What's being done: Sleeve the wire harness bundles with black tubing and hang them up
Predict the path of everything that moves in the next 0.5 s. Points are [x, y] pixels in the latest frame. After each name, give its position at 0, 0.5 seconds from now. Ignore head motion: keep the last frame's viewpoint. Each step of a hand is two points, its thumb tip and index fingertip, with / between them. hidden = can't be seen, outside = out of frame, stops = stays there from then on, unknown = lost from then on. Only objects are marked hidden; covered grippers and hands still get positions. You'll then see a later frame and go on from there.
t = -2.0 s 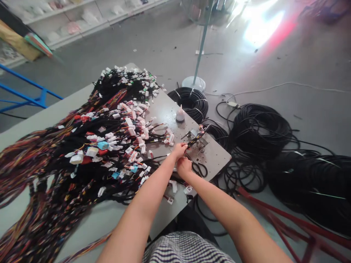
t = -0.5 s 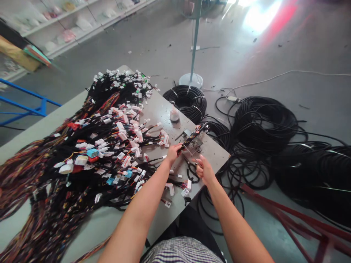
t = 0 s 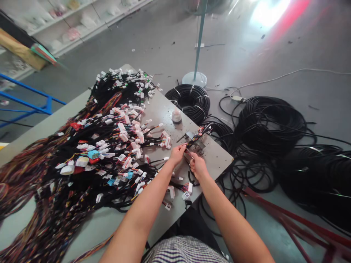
thin metal rod: [188, 153] [183, 148]
left hand: [186, 145]/[188, 146] [182, 141]/[184, 153]

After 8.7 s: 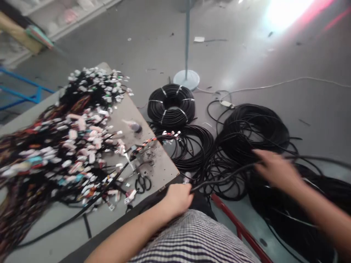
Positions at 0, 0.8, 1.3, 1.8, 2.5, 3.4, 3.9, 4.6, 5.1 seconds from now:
wire harness with white and blue connectors: [140, 149] [140, 149] [140, 149] [145, 153] [143, 159] [142, 161] [137, 162] [143, 156] [151, 151]
long black tubing: [219, 180] [127, 209] [157, 159] [160, 147] [161, 145] [26, 226] [11, 244] [19, 242] [23, 236]
thin metal rod: [129, 161] [129, 161] [129, 161] [129, 161] [129, 161] [129, 161] [130, 165] [151, 173] [149, 172]
left hand: [193, 194]/[190, 193] [110, 221]/[114, 225] [122, 169]/[128, 171] [128, 153]/[137, 165] [125, 152]/[140, 161] [117, 164]/[126, 178] [121, 176]/[125, 179] [135, 152]/[141, 160] [135, 158]/[136, 161]
right hand: [236, 170]/[239, 177] [141, 209]/[141, 199] [155, 164]/[155, 161] [160, 148]/[158, 145] [150, 156]/[151, 155] [149, 156]/[150, 154] [130, 173]/[134, 177] [157, 177]/[162, 182] unknown

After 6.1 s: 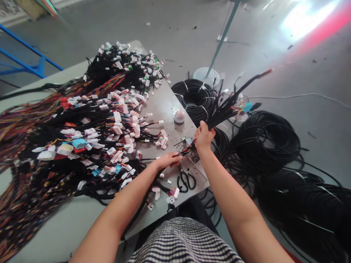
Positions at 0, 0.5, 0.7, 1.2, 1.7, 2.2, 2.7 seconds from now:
wire harness with white and blue connectors: [208, 127] [202, 135] [202, 138] [207, 141] [199, 145] [195, 147] [186, 143]
long black tubing: [140, 210] [136, 219] [133, 224] [138, 219] [137, 223] [134, 238] [136, 229]
black-handled scissors: [185, 180] [185, 180] [185, 180] [185, 180] [185, 180] [193, 184] [191, 180]
left hand: [185, 154]/[181, 161] [183, 152]/[178, 160] [186, 151]/[180, 158] [185, 150]/[180, 159] [183, 148]/[178, 160] [181, 150]/[178, 162] [173, 151]/[172, 161]
right hand: [201, 119]/[203, 128] [194, 133]/[192, 142] [197, 134]/[197, 139] [197, 139]/[198, 142] [193, 166]/[198, 163] [193, 189]/[198, 185] [187, 175]/[185, 185]

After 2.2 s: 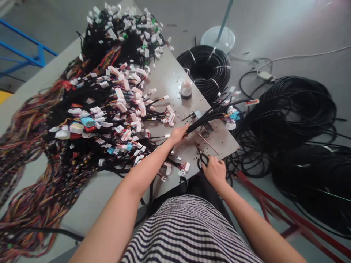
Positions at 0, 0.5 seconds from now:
wire harness with white and blue connectors: [204, 120] [194, 116]
left hand: [188, 124]/[186, 137] [180, 125]/[179, 136]
right hand: [203, 162]/[208, 159] [196, 147]/[194, 158]

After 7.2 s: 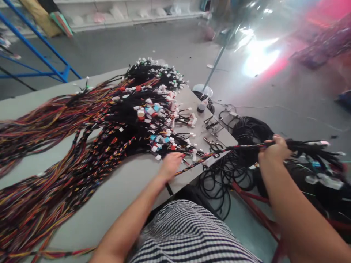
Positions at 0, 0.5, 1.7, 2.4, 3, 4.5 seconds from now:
wire harness with red, white and blue connectors: [252, 148] [234, 111] [216, 120] [216, 119] [216, 119] [212, 118]
thin metal rod: [210, 145] [210, 145] [212, 143] [209, 137] [205, 132] [206, 126]
right hand: [271, 140]/[273, 137] [242, 103]/[241, 102] [226, 142]/[225, 144] [224, 140]/[218, 142] [217, 125]/[214, 128] [223, 119]/[217, 117]

